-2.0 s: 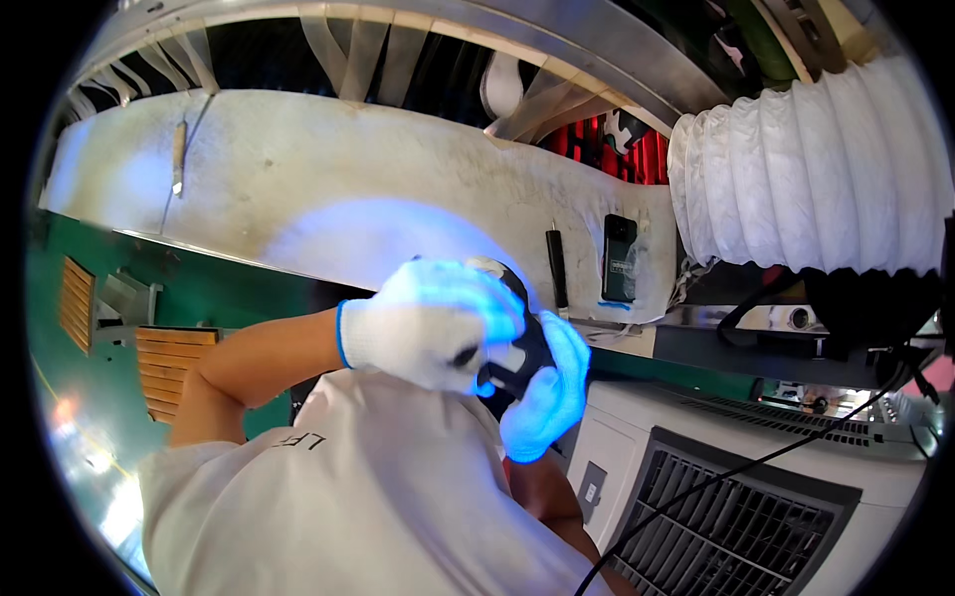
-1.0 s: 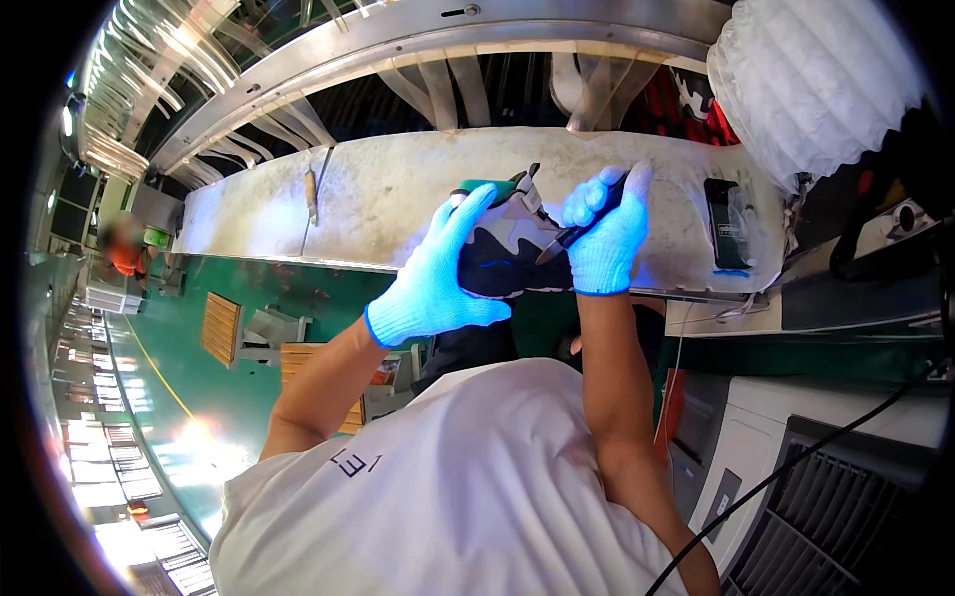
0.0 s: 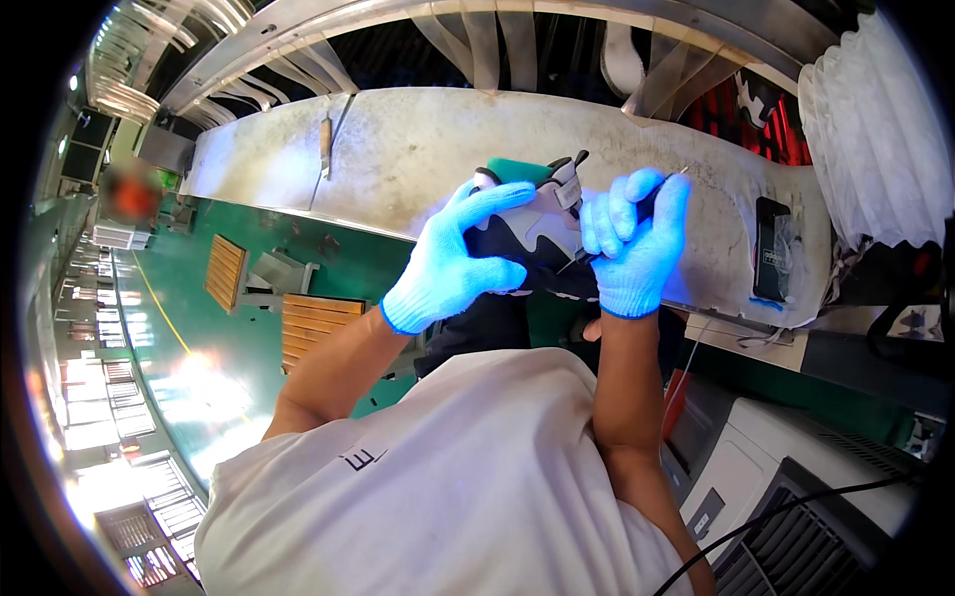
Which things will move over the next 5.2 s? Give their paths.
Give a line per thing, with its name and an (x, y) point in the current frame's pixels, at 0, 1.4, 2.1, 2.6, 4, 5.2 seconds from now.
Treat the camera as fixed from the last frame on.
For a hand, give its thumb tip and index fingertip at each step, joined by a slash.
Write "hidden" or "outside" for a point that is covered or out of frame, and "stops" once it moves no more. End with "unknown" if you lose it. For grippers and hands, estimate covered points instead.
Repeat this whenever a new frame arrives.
grey and black sneaker on green last: (534, 235) (562, 224) (550, 184) (556, 217) (571, 228) (572, 219)
black-handled knife: (645, 209) (639, 256) (692, 251) (654, 176) (635, 218) (629, 214)
left hand: (509, 280)/(525, 197) (536, 226)/(558, 162) (598, 257)/(624, 221) (485, 246)/(506, 180) (557, 275)/(564, 194) (577, 277)/(569, 213)
right hand: (690, 178)/(640, 204) (586, 280)/(616, 234) (701, 190)/(683, 189) (612, 184)/(615, 185) (671, 151)/(647, 171) (674, 181)/(654, 188)

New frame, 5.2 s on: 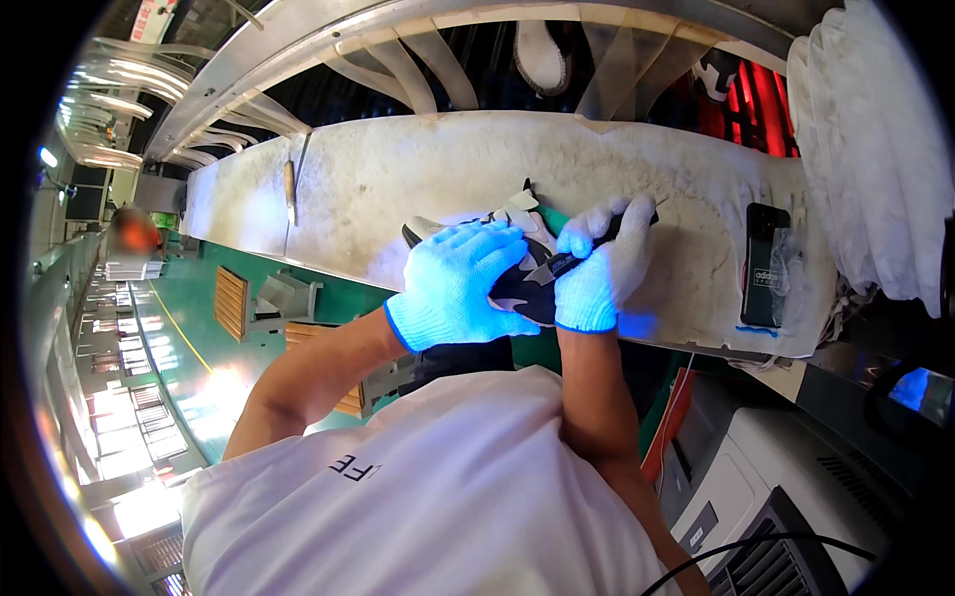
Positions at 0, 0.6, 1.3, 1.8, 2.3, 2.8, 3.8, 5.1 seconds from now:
grey and black sneaker on green last: (519, 256) (526, 261) (507, 261) (507, 281) (501, 267) (510, 286) (483, 290) (485, 305)
black-handled knife: (585, 244) (590, 235) (613, 284) (589, 292) (579, 302) (585, 277) (590, 263) (511, 205)
left hand: (530, 319)/(516, 251) (533, 322)/(518, 249) (504, 317)/(446, 191) (506, 323)/(451, 206) (508, 320)/(441, 195) (509, 329)/(445, 212) (489, 323)/(464, 251) (500, 328)/(477, 281)
right hand: (639, 198)/(614, 210) (626, 173)/(610, 196) (615, 220)/(604, 240) (587, 251)/(574, 270) (615, 229)/(599, 257) (578, 241)/(574, 259) (595, 217)/(572, 224) (485, 189)/(511, 200)

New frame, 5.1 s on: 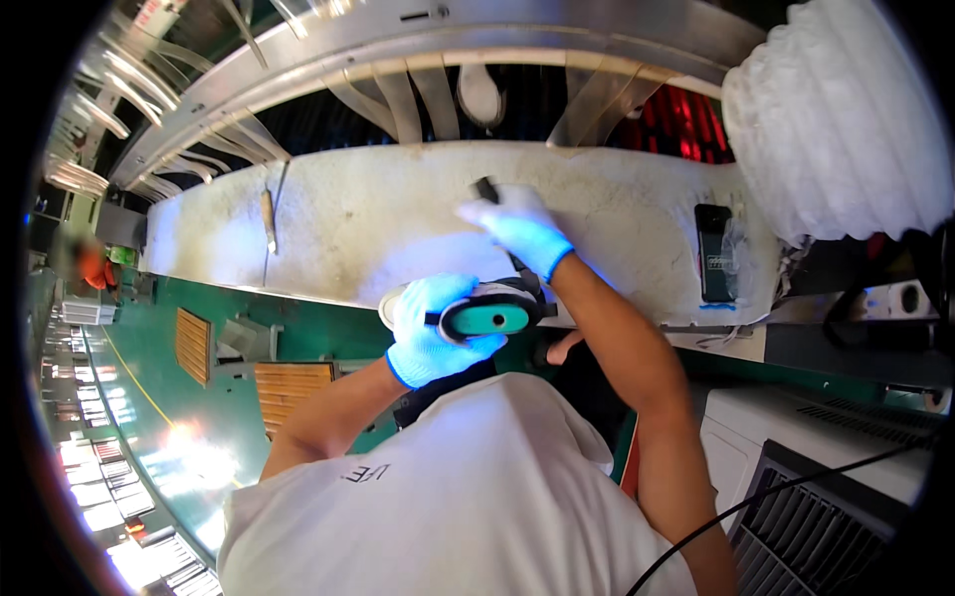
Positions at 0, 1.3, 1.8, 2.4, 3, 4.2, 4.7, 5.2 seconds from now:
grey and black sneaker on green last: (480, 313) (501, 214) (515, 242) hidden hidden hidden hidden hidden
black-handled knife: (501, 221) (608, 245) (623, 274) stops
grey laced sneaker upper on green last: (479, 92) (479, 92) (479, 92) (479, 92) (479, 92) hidden hidden (457, 215)
left hand: (498, 332)/(476, 289) (488, 267)/(478, 197) (462, 303)/(431, 250) (468, 280)/(454, 254) (456, 284)/(443, 261) (582, 80)/(579, 67) (609, 94)/(599, 85) (382, 209)/(445, 218)
right hand: (471, 211)/(491, 221) (579, 254)/(606, 231) (542, 247)/(536, 220) unknown

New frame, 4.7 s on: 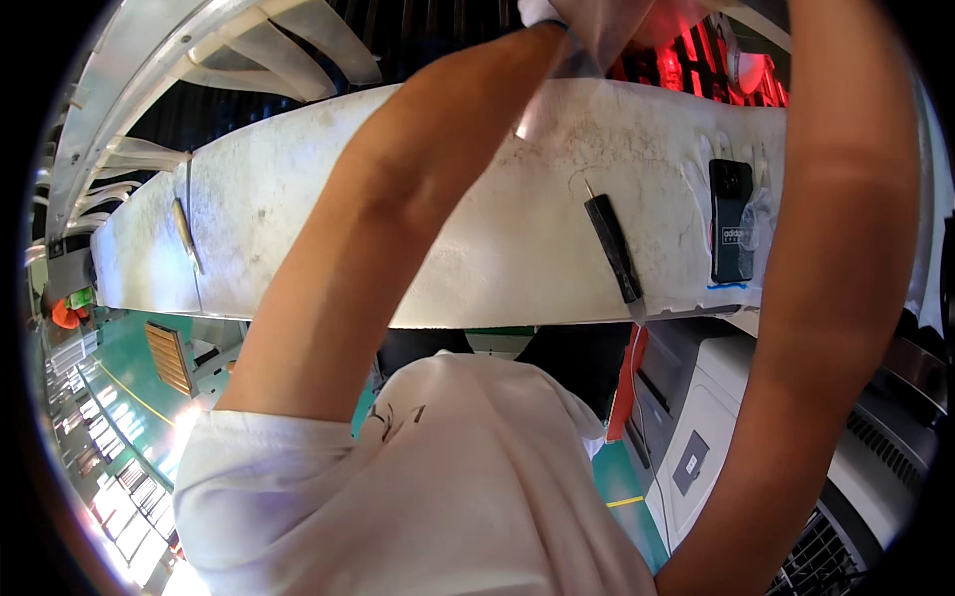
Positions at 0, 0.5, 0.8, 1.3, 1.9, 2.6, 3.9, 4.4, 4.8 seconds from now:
grey laced sneaker upper on green last: hidden (386, 216) (364, 239) (383, 223) (393, 234) (345, 206) (457, 436) (452, 430) (445, 405)
black and pink shoe sole: hidden hidden hidden hidden hidden (502, 330) (495, 479) (500, 480) (491, 492)
left hand: (593, 5)/outside (289, 215)/(373, 207) (421, 367)/(408, 289) (471, 326)/(474, 281) (438, 327)/(440, 314) (417, 338)/(392, 287) (496, 494)/(450, 484) (491, 493)/(452, 471) (454, 482)/(469, 445)

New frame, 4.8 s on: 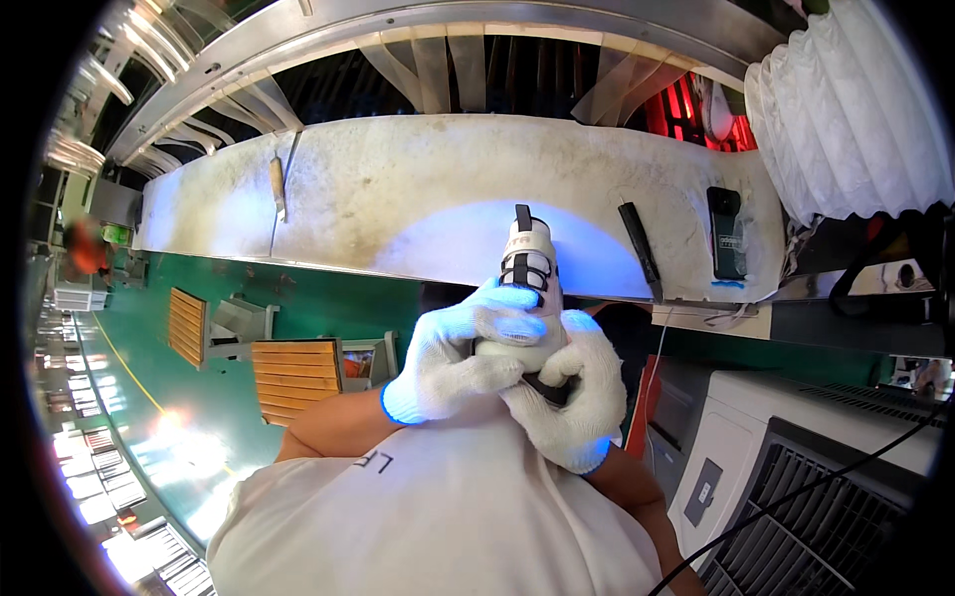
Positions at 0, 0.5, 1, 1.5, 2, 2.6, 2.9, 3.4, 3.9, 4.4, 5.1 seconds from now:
grey laced sneaker upper on green last: (527, 283) (539, 269) (526, 263) (515, 271) (506, 256) (495, 247) (495, 243) (480, 238) (485, 227) (500, 239) (475, 235)
black and pink shoe sole: (546, 390) (523, 365) (490, 340) (502, 334) (492, 312) (486, 294) (483, 286) (473, 274) (465, 271) (492, 274) (470, 270)
left hand: (514, 376)/(534, 337) (511, 381)/(521, 323) (496, 356)/(490, 307) (497, 340)/(481, 289) (480, 323)/(471, 273) (473, 304)/(459, 255) (466, 302)/(456, 256) (458, 271)/(462, 221) (490, 269)/(464, 220) (476, 301)/(493, 232) (490, 281)/(455, 235)
right hand: (499, 381)/(547, 355) (488, 365)/(548, 300) (461, 340)/(507, 276) (475, 351)/(532, 295) (467, 324)/(518, 264) (466, 326)/(524, 255) (472, 314)/(524, 252) (461, 297)/(506, 229) (467, 287)/(514, 223) (486, 300)/(535, 244) (457, 291)/(494, 231)

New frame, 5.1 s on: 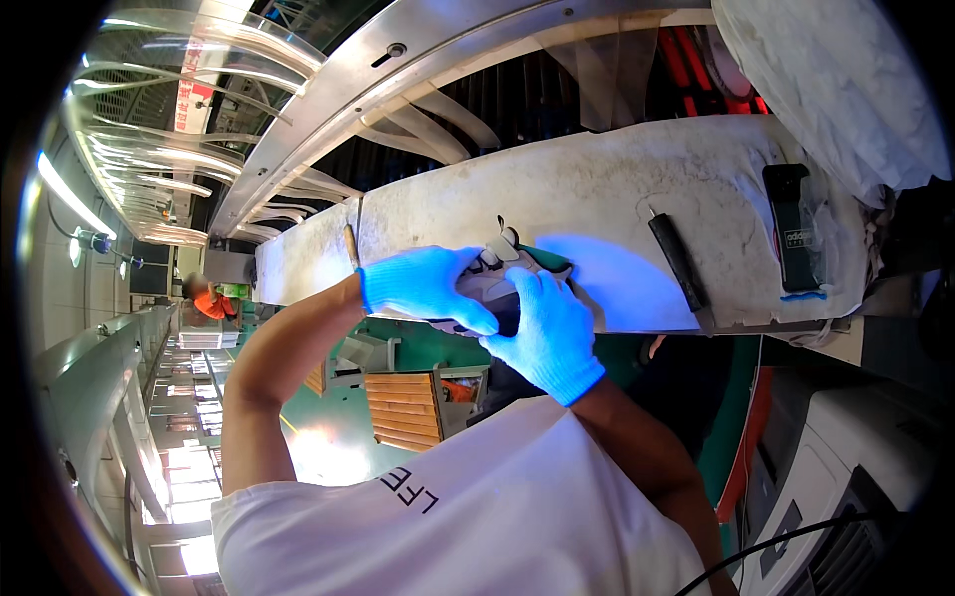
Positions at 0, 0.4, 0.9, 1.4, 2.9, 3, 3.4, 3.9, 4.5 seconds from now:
grey laced sneaker upper on green last: (500, 280) (500, 273) (552, 271) (594, 284) (532, 332) (535, 335) (532, 333) (525, 336) (551, 318)
black and pink shoe sole: (492, 317) (479, 313) (567, 321) (630, 327) (536, 437) (540, 439) (549, 439) (518, 399) (529, 418)
left hand: (496, 331)/(482, 283) (517, 297)/(485, 274) (476, 360)/(504, 311) (584, 388)/(578, 354) (541, 454)/(523, 407) (546, 457)/(526, 407) (557, 450)/(539, 409) (536, 422)/(522, 359) (525, 421)/(519, 388)
right hand: (489, 336)/(513, 275) (491, 327)/(513, 270) (563, 359)/(599, 295) (620, 357)/(664, 295) (532, 462)/(535, 406) (539, 459)/(538, 408) (525, 448)/(538, 418) (496, 436)/(507, 374) (523, 443)/(515, 394)

